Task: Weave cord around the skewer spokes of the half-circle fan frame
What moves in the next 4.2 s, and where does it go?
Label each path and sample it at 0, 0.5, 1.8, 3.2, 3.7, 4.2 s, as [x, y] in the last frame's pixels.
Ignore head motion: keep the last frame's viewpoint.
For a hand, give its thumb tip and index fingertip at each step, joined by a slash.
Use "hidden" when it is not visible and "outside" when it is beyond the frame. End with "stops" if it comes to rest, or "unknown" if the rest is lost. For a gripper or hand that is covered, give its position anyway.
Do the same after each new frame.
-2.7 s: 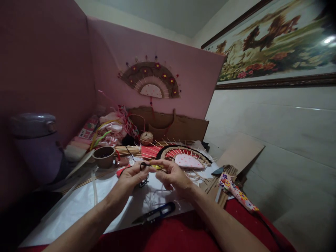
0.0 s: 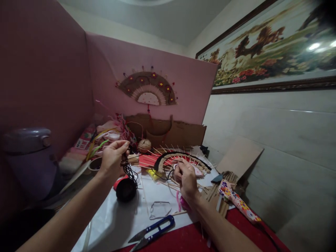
black cord: [129, 170] [133, 165] [171, 180] [168, 181] [149, 179] [169, 180]
right hand: [178, 161]/[174, 162] [191, 158]/[191, 159] [184, 159]/[182, 159] [173, 160]/[171, 171] [155, 179]/[153, 160] [179, 157]/[176, 165]

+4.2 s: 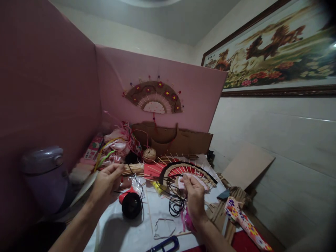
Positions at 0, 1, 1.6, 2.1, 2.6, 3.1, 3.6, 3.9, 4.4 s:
half-circle skewer fan frame: [187, 173] [187, 173] [187, 173] [187, 173] [187, 173] [187, 173] [188, 174] [188, 174] [195, 170]
black cord: [175, 202] [175, 203] [155, 198] [150, 201] [161, 224] [175, 202] [166, 221] [166, 219] [169, 218]
left hand: [122, 163]/[120, 168] [152, 188]/[153, 195] [153, 189]/[149, 199] [143, 183]/[144, 172] [105, 160]/[105, 160] [161, 190]/[158, 193] [152, 178]/[152, 179] [156, 175]/[155, 176] [163, 166]/[165, 164]
right hand: [185, 175]/[181, 183] [184, 174]/[182, 181] [158, 202]/[154, 204] [162, 199]/[163, 209] [155, 221]/[156, 222] outside [195, 177]/[196, 176] [197, 173]/[197, 175] [199, 173]/[192, 185]

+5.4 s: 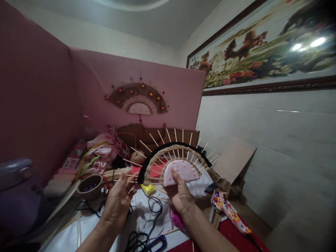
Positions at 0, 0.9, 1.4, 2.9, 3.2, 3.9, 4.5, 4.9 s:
half-circle skewer fan frame: [176, 162] [171, 165] [172, 164] [169, 162] [169, 163] [166, 163] [167, 162] [176, 162]
black cord: [152, 220] [144, 222] [147, 209] [140, 227] [137, 229] [131, 235] [131, 235] [139, 227]
left hand: [129, 175]/[132, 170] [139, 187]/[139, 191] [135, 187]/[137, 189] [133, 184]/[131, 190] unknown
right hand: [171, 170]/[173, 168] [168, 173]/[170, 171] [170, 173]/[171, 171] [167, 175]/[165, 178] [166, 176]/[165, 179] [166, 179]/[166, 179] [166, 177]/[165, 179] [169, 172]/[166, 174]

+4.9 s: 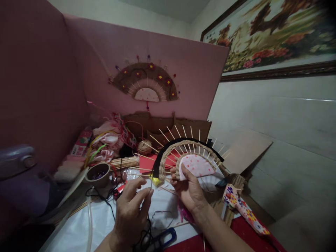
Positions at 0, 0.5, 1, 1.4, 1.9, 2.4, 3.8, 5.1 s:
half-circle skewer fan frame: [190, 156] [189, 156] [187, 156] [180, 156] [175, 158] [173, 158] [171, 159] [171, 161]
black cord: [149, 223] [143, 222] [143, 223] [142, 225] [141, 227] [141, 229] [136, 233] [136, 227]
left hand: [149, 194]/[153, 194] [145, 181]/[143, 179] [145, 182]/[143, 179] [142, 177]/[142, 183] [137, 175]/[137, 181] [138, 175]/[138, 177] [133, 171]/[135, 173] [143, 169]/[142, 171]
right hand: [180, 166]/[177, 168] [180, 169]/[176, 169] [180, 170]/[174, 170] [180, 169]/[176, 172] [177, 170]/[175, 174] [176, 171]/[172, 176] [173, 171]/[172, 176] [178, 171]/[175, 178]

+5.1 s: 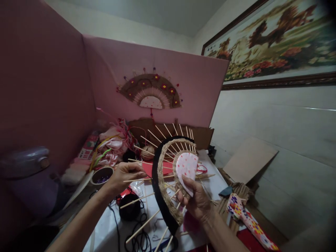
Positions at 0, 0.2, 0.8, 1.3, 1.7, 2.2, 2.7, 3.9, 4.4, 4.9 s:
half-circle skewer fan frame: [174, 166] [172, 166] [171, 168] [166, 173] [168, 172] [169, 173] [168, 173] stops
black cord: [140, 231] [140, 231] [136, 237] [134, 239] [134, 236] [133, 234] [133, 233] [130, 234] [129, 236] [129, 227]
left hand: [147, 174]/[145, 175] [145, 171]/[146, 172] [129, 167]/[128, 171] [137, 164]/[136, 166] [135, 161]/[134, 163] [139, 161]/[135, 165] [143, 164]/[140, 166] [131, 152]/[125, 156] [148, 158]/[142, 163] [135, 149]/[135, 150]
right hand: [181, 177]/[178, 183] [180, 177]/[175, 184] [178, 179]/[176, 181] [175, 183]/[171, 191] [177, 182]/[173, 186] [181, 181]/[176, 186] [180, 182]/[177, 192] [178, 183]/[174, 191] [175, 181]/[173, 194] [179, 180]/[173, 188]

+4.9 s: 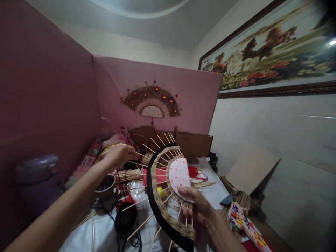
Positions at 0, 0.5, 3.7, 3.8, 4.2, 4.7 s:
half-circle skewer fan frame: [167, 179] [171, 178] [150, 184] [146, 186] [135, 186] [139, 190]
black cord: [130, 235] [128, 200] hidden [153, 214] [167, 204] [172, 208]
left hand: [137, 156]/[137, 157] [141, 153]/[140, 155] [140, 172]/[144, 168] [137, 175]/[142, 171] [125, 177]/[129, 173] [131, 180]/[135, 176]

